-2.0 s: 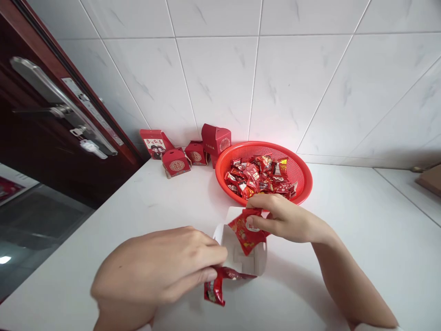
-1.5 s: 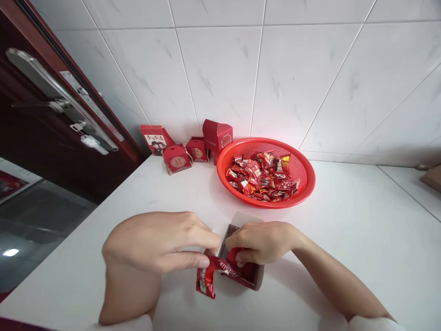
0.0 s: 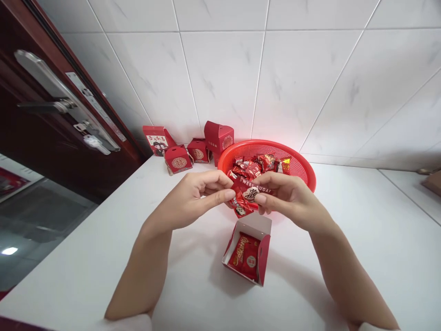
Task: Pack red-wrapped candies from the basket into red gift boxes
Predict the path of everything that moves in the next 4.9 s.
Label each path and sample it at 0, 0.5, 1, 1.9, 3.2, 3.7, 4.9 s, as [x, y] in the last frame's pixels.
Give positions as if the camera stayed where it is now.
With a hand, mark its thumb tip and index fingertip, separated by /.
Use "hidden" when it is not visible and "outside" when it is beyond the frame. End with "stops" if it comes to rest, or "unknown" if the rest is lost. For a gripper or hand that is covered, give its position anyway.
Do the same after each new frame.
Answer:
red gift box with gold emblem: [247, 253] [251, 255] [248, 257] [248, 259] [244, 246] [237, 239] [237, 245]
dark red candy with white lettering: [251, 191] [249, 241] [238, 251] [236, 249] [236, 249] [236, 249] hidden
small bright red wrapped candy: [240, 206] [222, 292] [215, 282] [251, 235] [245, 235] [245, 235] hidden
left hand: [239, 194]/[237, 198] [230, 274]/[225, 296] [222, 265]/[213, 287] [228, 228]/[231, 228] [222, 225]/[220, 239] [215, 220]/[213, 233] [223, 242]/[215, 225]
right hand: [254, 198]/[249, 192] [256, 240]/[246, 245] [245, 240]/[244, 248] [258, 231]/[253, 238] [268, 250]/[265, 262] [275, 242]/[263, 244] [256, 237]/[252, 236]

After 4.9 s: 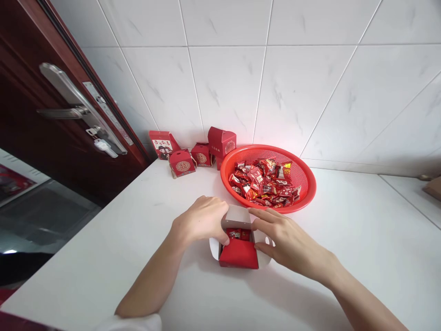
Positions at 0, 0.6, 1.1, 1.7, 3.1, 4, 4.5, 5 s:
red gift box with gold emblem: [239, 246] [236, 248] [235, 247] [237, 248] [251, 246] [374, 224] hidden hidden
right hand: [258, 239]/[254, 239] [256, 243]/[260, 253] [245, 260]/[256, 251] [255, 252]/[255, 228] [250, 269]/[252, 240] [391, 228]/[400, 224] unknown

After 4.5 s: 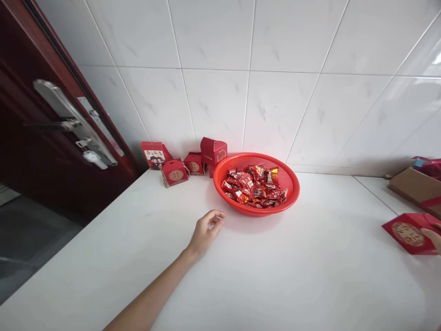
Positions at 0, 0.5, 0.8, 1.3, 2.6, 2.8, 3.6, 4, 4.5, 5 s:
red gift box with rope handles: [175, 173] [175, 173] [175, 173] [175, 173] [258, 243] [260, 251] [263, 258] [261, 250] [252, 248] [250, 248]
left hand: [223, 220]/[224, 219] [205, 208]/[206, 207] [180, 199]/[181, 199] [164, 169]/[164, 165] [239, 250]/[247, 257] [238, 259]/[250, 267] [267, 282]/[274, 244] [251, 253]/[248, 240] [234, 234]/[252, 248] [248, 236]/[252, 229]

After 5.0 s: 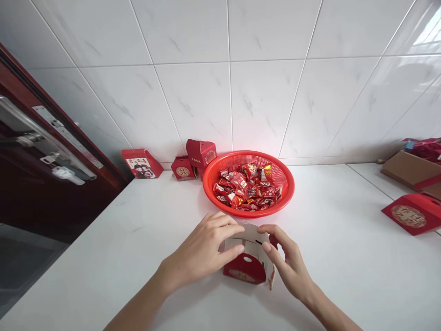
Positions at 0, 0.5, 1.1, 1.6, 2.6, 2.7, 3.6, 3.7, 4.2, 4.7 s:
bunch of white and red candy packets: hidden hidden hidden [265, 176] [256, 170] [257, 170] [255, 174] [254, 174] [251, 175] [264, 169]
left hand: [243, 246]/[247, 237] [243, 289]/[244, 233] [248, 282]/[247, 239] [232, 210]/[232, 222] [244, 172]/[247, 170] [246, 176]/[251, 177] [248, 175]/[249, 177] [249, 176]/[250, 176] [250, 180]/[249, 177] [237, 195]/[235, 190]
right hand: [264, 239]/[257, 235] [256, 240]/[250, 231] [259, 235]/[253, 233] [265, 182]/[264, 186] [256, 167]/[257, 180] [259, 163]/[255, 176] [253, 176]/[249, 172] [252, 175]/[249, 173] [252, 171]/[248, 170] [264, 163]/[263, 164]

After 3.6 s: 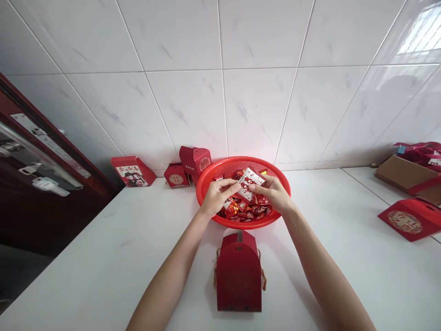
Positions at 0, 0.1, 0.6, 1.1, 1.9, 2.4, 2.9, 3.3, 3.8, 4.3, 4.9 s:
bunch of white and red candy packets: [250, 184] [250, 183] [247, 185] [260, 177] [265, 176] [264, 178] [262, 177] [261, 179] [278, 175] [276, 176] [274, 177]
left hand: [243, 185]/[244, 186] [244, 186]/[246, 185] [246, 190]/[245, 186] [234, 203]/[231, 198] [239, 205]/[240, 200] [253, 191]/[248, 185] [251, 188]/[247, 180] [250, 183]/[248, 178] [223, 195]/[227, 186] [232, 198]/[242, 192] [234, 204]/[237, 197]
right hand: [248, 186]/[245, 181] [247, 185]/[245, 183] [247, 181]/[243, 179] [260, 171]/[259, 172] [264, 171]/[263, 170] [260, 170]/[262, 172] [251, 181]/[251, 173] [248, 181]/[248, 174] [264, 172]/[268, 171] [262, 174]/[264, 173] [260, 176]/[262, 173]

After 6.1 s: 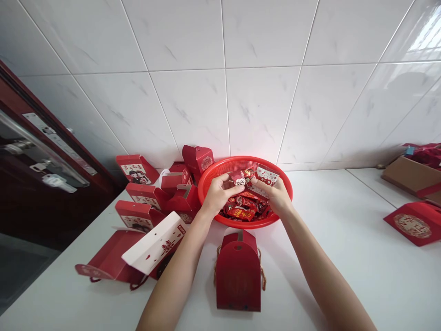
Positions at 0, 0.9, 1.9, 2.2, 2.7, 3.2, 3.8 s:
bunch of white and red candy packets: [264, 180] [261, 181] [251, 179] [252, 180] [250, 183] [247, 188] [248, 186]
left hand: [249, 189]/[243, 180] [246, 177]/[241, 179] [240, 172]/[238, 176] [243, 175]/[243, 175] [243, 176]/[238, 184] [244, 184]/[239, 188] [245, 189]/[243, 179]
right hand: [251, 178]/[249, 173] [254, 172]/[251, 173] [249, 177]/[249, 170] [247, 178]/[248, 175] [245, 179]/[249, 176] [243, 184]/[243, 174] [250, 173]/[249, 179]

